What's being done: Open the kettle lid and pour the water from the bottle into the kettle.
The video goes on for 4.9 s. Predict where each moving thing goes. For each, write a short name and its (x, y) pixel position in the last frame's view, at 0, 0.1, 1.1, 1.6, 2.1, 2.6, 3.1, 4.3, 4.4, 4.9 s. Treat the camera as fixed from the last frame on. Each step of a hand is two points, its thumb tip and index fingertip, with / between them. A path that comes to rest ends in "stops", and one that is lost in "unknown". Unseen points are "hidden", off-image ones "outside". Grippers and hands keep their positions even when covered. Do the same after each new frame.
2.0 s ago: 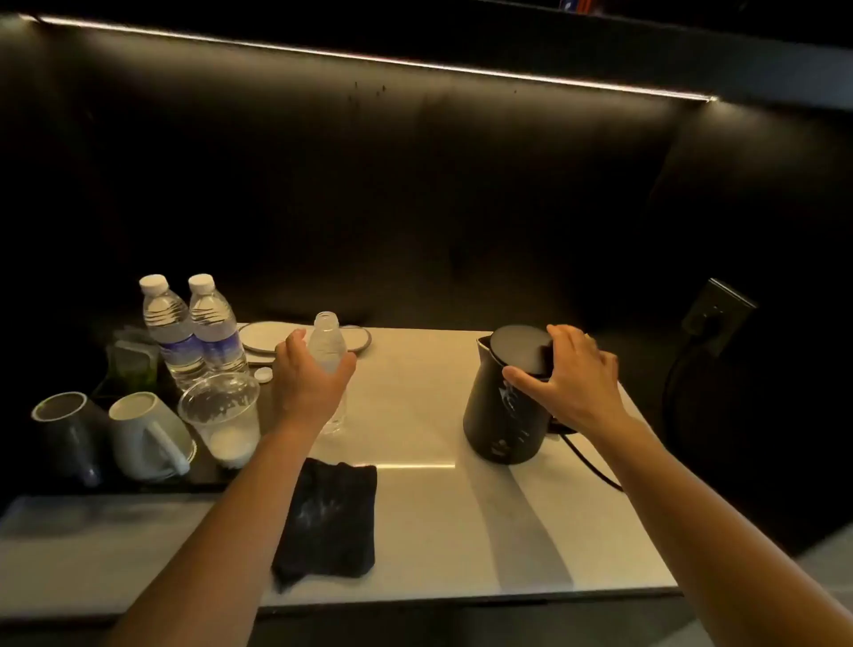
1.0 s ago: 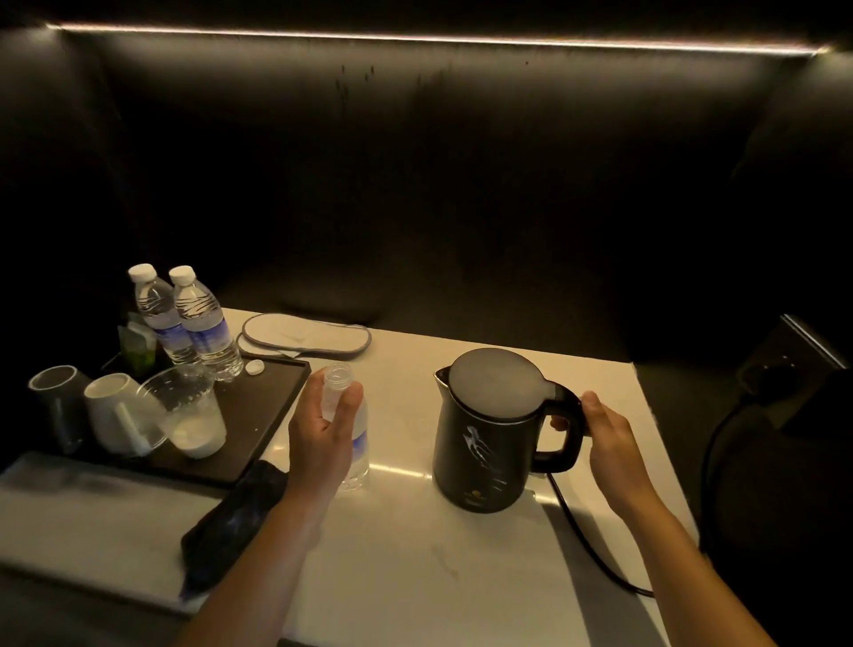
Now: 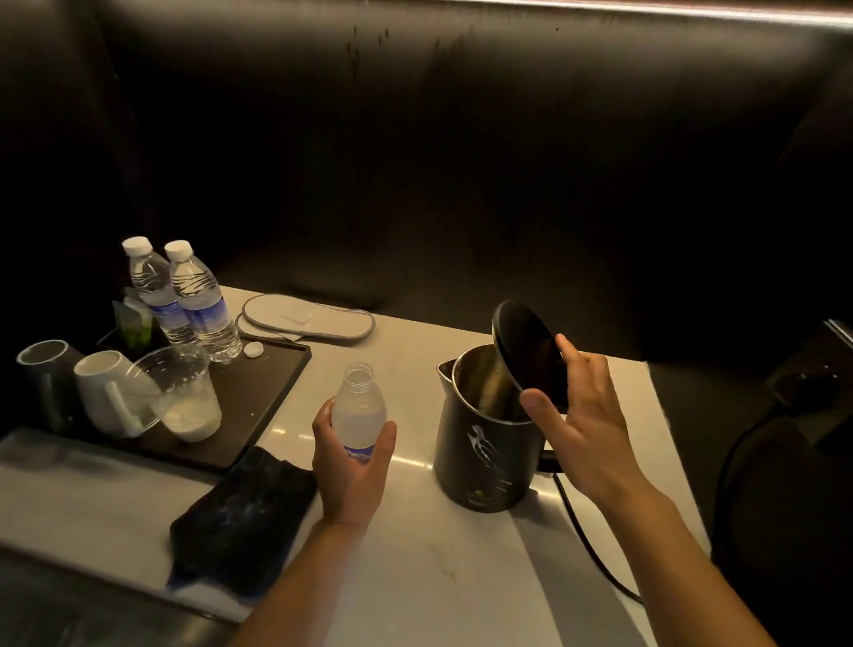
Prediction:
uncapped clear water bottle: (359, 430) (358, 429) (393, 364) (381, 345) (381, 338) (381, 334) (392, 334) (377, 377) (367, 372) (346, 376)
left hand: (393, 426)/(339, 397) (392, 425)/(342, 395) (429, 394)/(437, 345) (423, 378)/(425, 337) (427, 374)/(428, 330) (430, 370)/(432, 321) (436, 368)/(437, 320) (409, 378)/(397, 339) (396, 366)/(374, 330) (374, 373)/(338, 343)
right hand: (522, 394)/(551, 337) (525, 393)/(554, 339) (594, 366)/(568, 343) (592, 367)/(570, 340) (592, 367)/(570, 340) (589, 367)/(569, 338) (593, 366)/(569, 338) (589, 363)/(570, 343) (592, 365)/(568, 344) (589, 366)/(563, 348)

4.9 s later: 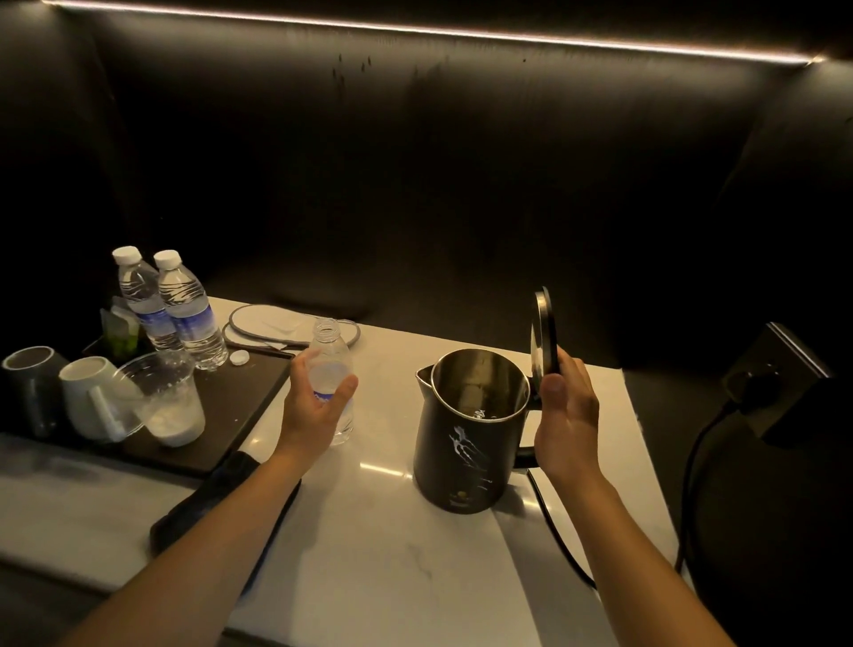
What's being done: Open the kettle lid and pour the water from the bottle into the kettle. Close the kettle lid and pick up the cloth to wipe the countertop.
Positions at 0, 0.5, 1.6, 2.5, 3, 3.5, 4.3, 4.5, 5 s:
dark cloth: (213, 507) (213, 507) (213, 507) (249, 561) (387, 431) (364, 433) (368, 432) (377, 427) (365, 425)
left hand: (355, 377)/(321, 348) (414, 400)/(409, 378) (294, 454)/(294, 444) (295, 498)/(307, 477) (449, 425)/(425, 389) (450, 422)/(422, 388) (445, 435)/(418, 405) (413, 417)/(431, 405) (421, 427)/(422, 403)
right hand: (551, 363)/(533, 351) (557, 336)/(537, 297) (450, 385)/(472, 333) (459, 378)/(491, 334) (469, 373)/(504, 340) (469, 377)/(500, 340) (471, 376)/(477, 336) (473, 376)/(473, 337) (474, 379)/(467, 341)

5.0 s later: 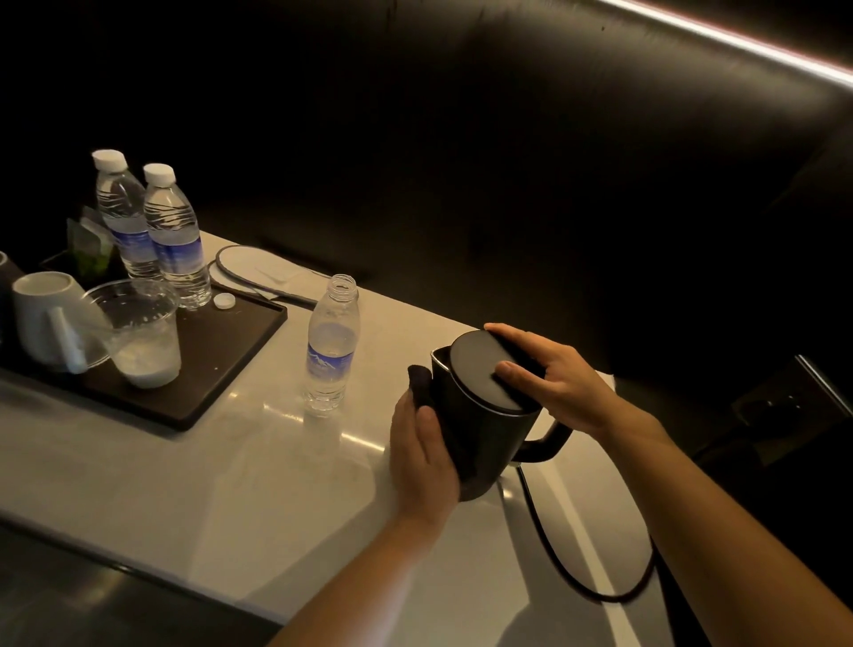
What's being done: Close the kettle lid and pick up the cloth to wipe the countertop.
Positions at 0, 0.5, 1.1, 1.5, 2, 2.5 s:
dark cloth: (422, 407) (414, 414) (449, 427) (424, 427) (423, 520) (306, 502)
left hand: (428, 407)/(429, 381) (436, 360)/(453, 391) (471, 439)/(434, 402) (413, 418)/(422, 401) (411, 493)/(430, 513) (338, 511)/(341, 458)
right hand: (495, 365)/(489, 325) (503, 353)/(502, 348) (511, 349)/(508, 365) (512, 350)/(512, 367) (514, 346)/(517, 369) (559, 373)/(543, 388)

